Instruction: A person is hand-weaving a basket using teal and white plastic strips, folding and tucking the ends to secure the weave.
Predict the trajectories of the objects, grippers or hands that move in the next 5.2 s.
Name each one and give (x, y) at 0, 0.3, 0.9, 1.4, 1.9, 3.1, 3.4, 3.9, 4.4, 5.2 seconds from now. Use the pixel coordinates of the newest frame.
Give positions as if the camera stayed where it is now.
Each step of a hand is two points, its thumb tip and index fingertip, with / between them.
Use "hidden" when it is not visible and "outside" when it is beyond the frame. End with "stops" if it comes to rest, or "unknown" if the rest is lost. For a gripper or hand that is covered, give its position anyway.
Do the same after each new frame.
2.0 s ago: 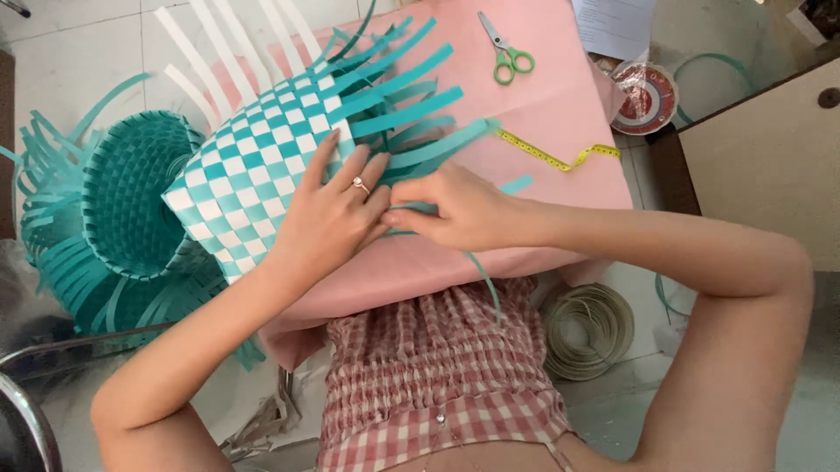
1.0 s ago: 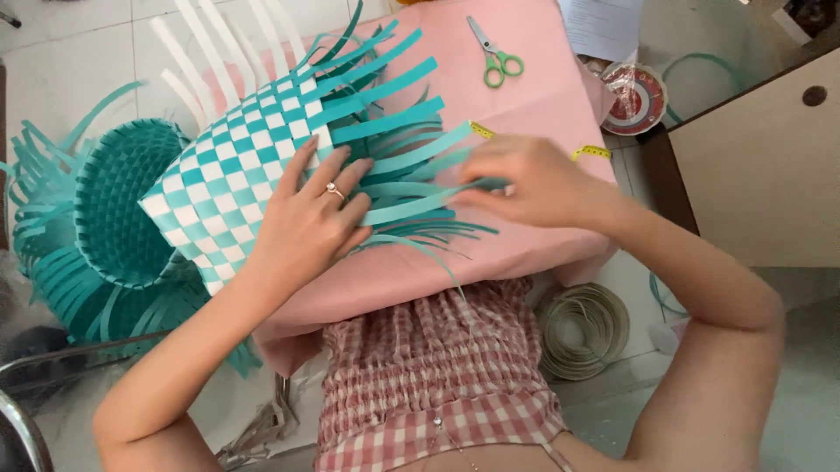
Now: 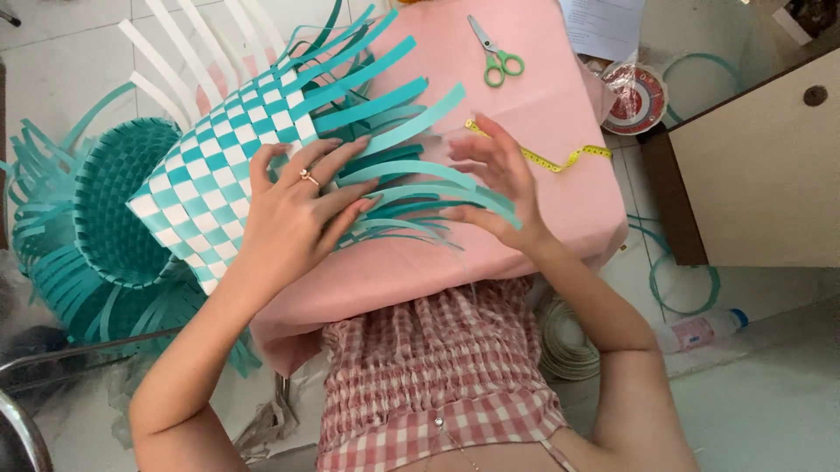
teal and white checkered woven basket: (239, 164) (238, 164) (241, 165) (249, 165) (250, 167) (243, 194) (252, 201) (209, 214) (236, 200) (262, 207)
left hand: (368, 203)/(370, 181) (367, 201)/(375, 176) (366, 206)/(395, 173) (369, 219)/(402, 171) (384, 224)/(403, 169) (365, 254)/(346, 228) (372, 256)/(352, 238) (325, 268)/(290, 259) (362, 245)/(336, 230) (381, 266)/(357, 254)
right hand: (450, 220)/(474, 125) (444, 181)/(436, 155) (487, 150)/(448, 142) (490, 160)/(454, 145) (472, 222)/(455, 171) (443, 241)/(431, 224) (430, 243)/(415, 233) (391, 271)/(361, 258) (412, 241)/(384, 219) (413, 252)/(389, 262)

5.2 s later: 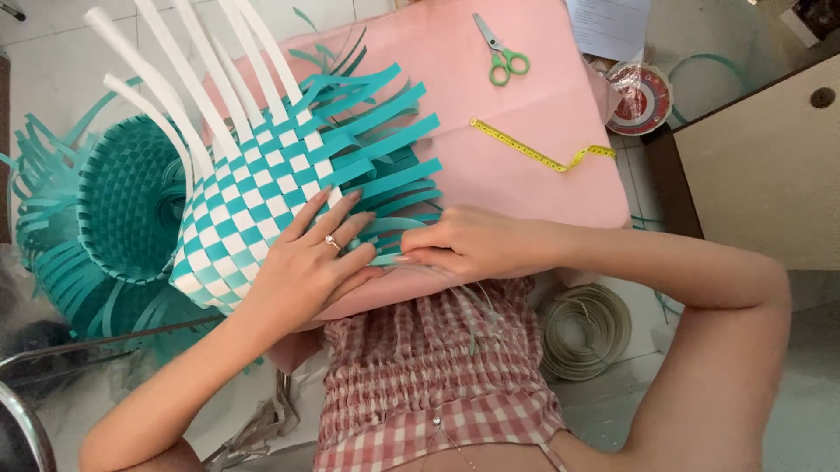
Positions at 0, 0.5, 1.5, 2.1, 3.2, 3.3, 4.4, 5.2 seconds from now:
teal and white checkered woven basket: (265, 203) (272, 204) (259, 198) (259, 193) (140, 228) (175, 236) (267, 173) (272, 147)
left hand: (385, 264)/(361, 251) (388, 270)/(364, 256) (392, 233)/(364, 238) (380, 236)/(371, 223) (362, 233)/(342, 225) (381, 227)/(366, 228) (386, 205)/(369, 204) (383, 154)/(366, 158)
right hand: (417, 249)/(393, 259) (440, 256)/(418, 267) (398, 243)/(405, 224) (394, 235)/(431, 244) (529, 144)/(539, 175) (453, 185)/(453, 180) (447, 198)/(437, 194) (471, 142)/(449, 145)

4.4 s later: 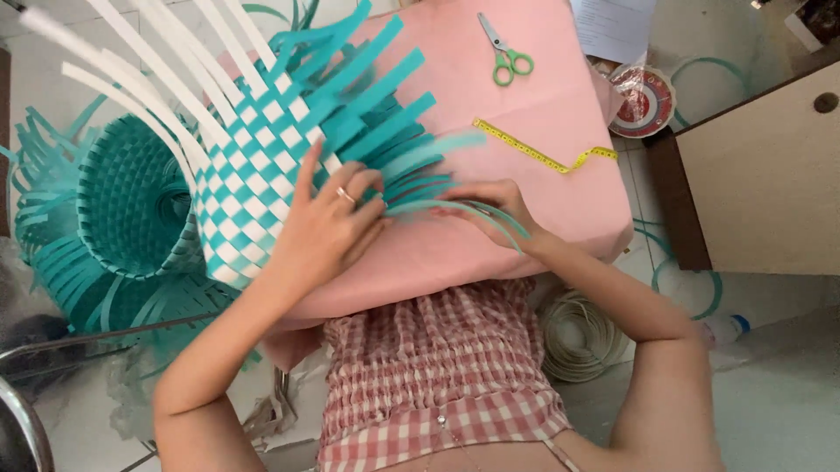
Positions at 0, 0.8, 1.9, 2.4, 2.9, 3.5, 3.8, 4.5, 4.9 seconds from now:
teal and white checkered woven basket: (269, 177) (275, 151) (263, 142) (263, 148) (286, 151) (283, 170) (308, 178) (304, 231) (283, 196)
left hand: (387, 210)/(370, 209) (386, 159)/(369, 163) (374, 118)/(360, 125) (380, 149)/(371, 147) (418, 223)/(387, 208) (385, 227)/(377, 222) (400, 266)/(395, 253) (409, 334)/(393, 306) (400, 267)/(379, 249)
right hand: (447, 204)/(438, 200) (472, 150)/(450, 152) (460, 126)/(447, 138) (503, 124)/(577, 76) (449, 217)/(449, 213) (418, 281)/(443, 283) (434, 316)/(456, 339) (457, 382)/(504, 378) (501, 293)/(498, 286)

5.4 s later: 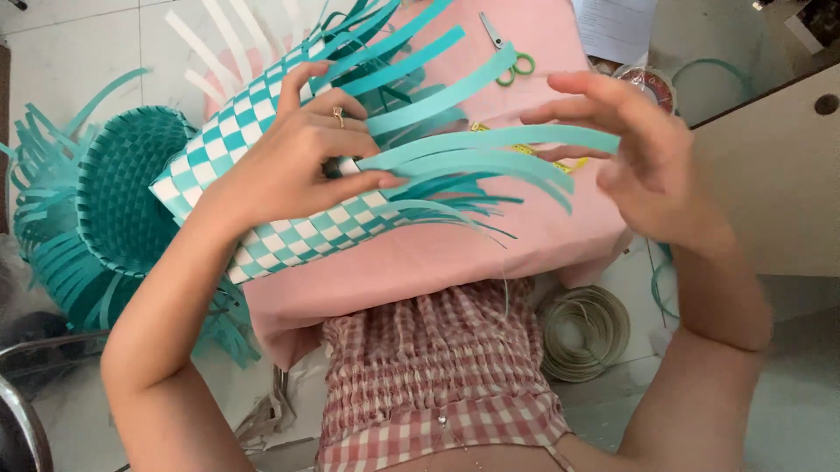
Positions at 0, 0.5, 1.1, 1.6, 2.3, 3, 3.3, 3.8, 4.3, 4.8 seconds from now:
teal and white checkered woven basket: (269, 164) (267, 158) (265, 155) (264, 157) (267, 159) (277, 167) (284, 171) (231, 172) (188, 126) (205, 137)
left hand: (391, 182)/(368, 173) (391, 166)/(364, 168) (372, 147)/(347, 166) (382, 149)/(357, 166) (378, 156)/(371, 169) (391, 181)/(405, 137) (406, 210)/(413, 116) (309, 224)/(298, 159) (29, 81)/(2, 64) (176, 181)/(76, 176)
right hand: (588, 172)/(560, 88) (551, 133)/(545, 122) (550, 111)/(539, 107) (497, 124)/(519, 40) (516, 53)/(500, 66) (528, 132)/(537, 126) (527, 138)/(534, 118) (515, 116)/(503, 91) (358, 86)/(351, 77) (344, 81)/(335, 85)

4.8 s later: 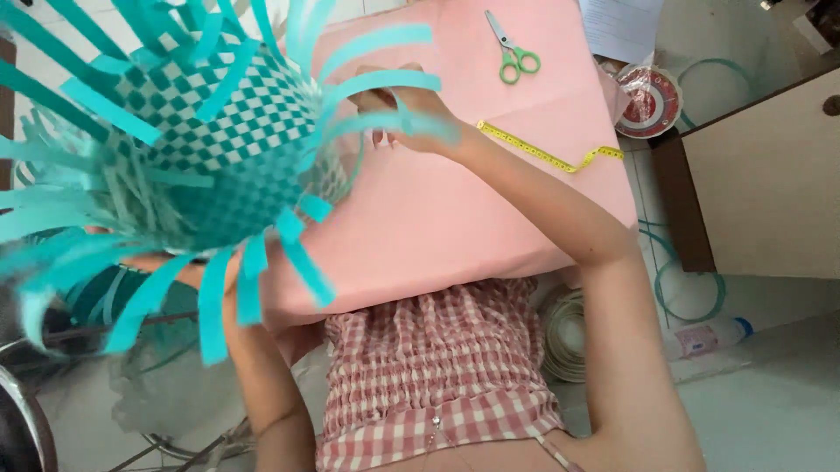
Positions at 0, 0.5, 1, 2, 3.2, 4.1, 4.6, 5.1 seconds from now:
teal and white checkered woven basket: (223, 151) (290, 155) (291, 153) (274, 150) (272, 161) (268, 156) (274, 186) (288, 194)
left hand: (193, 192)/(100, 187) (246, 109)/(170, 44) (401, 165)/(405, 93) (402, 190)/(403, 111) (400, 199)/(383, 195) (372, 198)/(365, 186) (377, 255)/(354, 245) (396, 278)/(370, 264)
right hand: (357, 98)/(348, 102) (407, 129)/(423, 170) (440, 147)/(432, 126) (463, 100)/(447, 122) (452, 184)/(437, 180) (425, 188)/(408, 183) (384, 252)/(418, 258) (429, 266)/(465, 280)

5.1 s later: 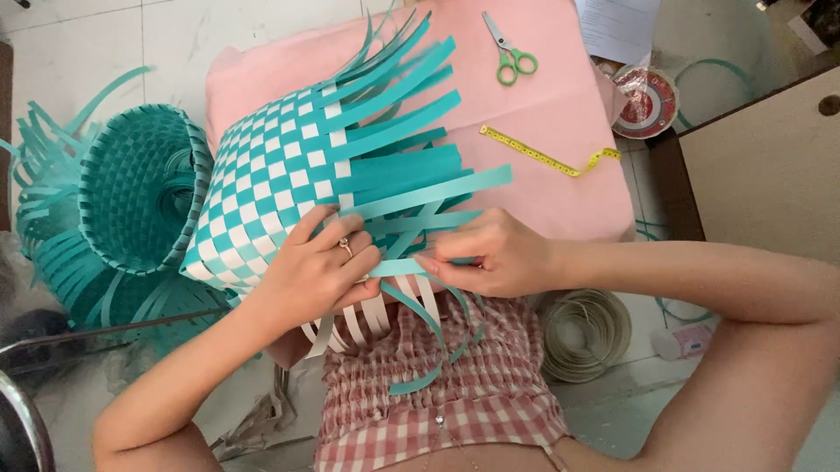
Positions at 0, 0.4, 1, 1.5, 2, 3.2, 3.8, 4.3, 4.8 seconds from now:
teal and white checkered woven basket: (278, 186) (281, 196) (279, 193) (288, 177) (304, 184) (321, 175) (332, 160) (329, 156) (384, 139)
left hand: (391, 273)/(365, 259) (396, 280)/(370, 264) (398, 265)/(368, 249) (377, 228)/(385, 198) (310, 246)/(213, 234) (248, 239)/(266, 185) (311, 247)/(250, 191) (320, 237)/(218, 197) (308, 166)/(282, 146)
right hand: (426, 262)/(464, 276) (454, 268)/(490, 285) (469, 260)/(505, 256) (504, 197)/(515, 185) (445, 261)/(424, 209) (443, 218)/(437, 209) (451, 210)/(448, 220) (438, 226)/(434, 223) (402, 266)/(420, 281)

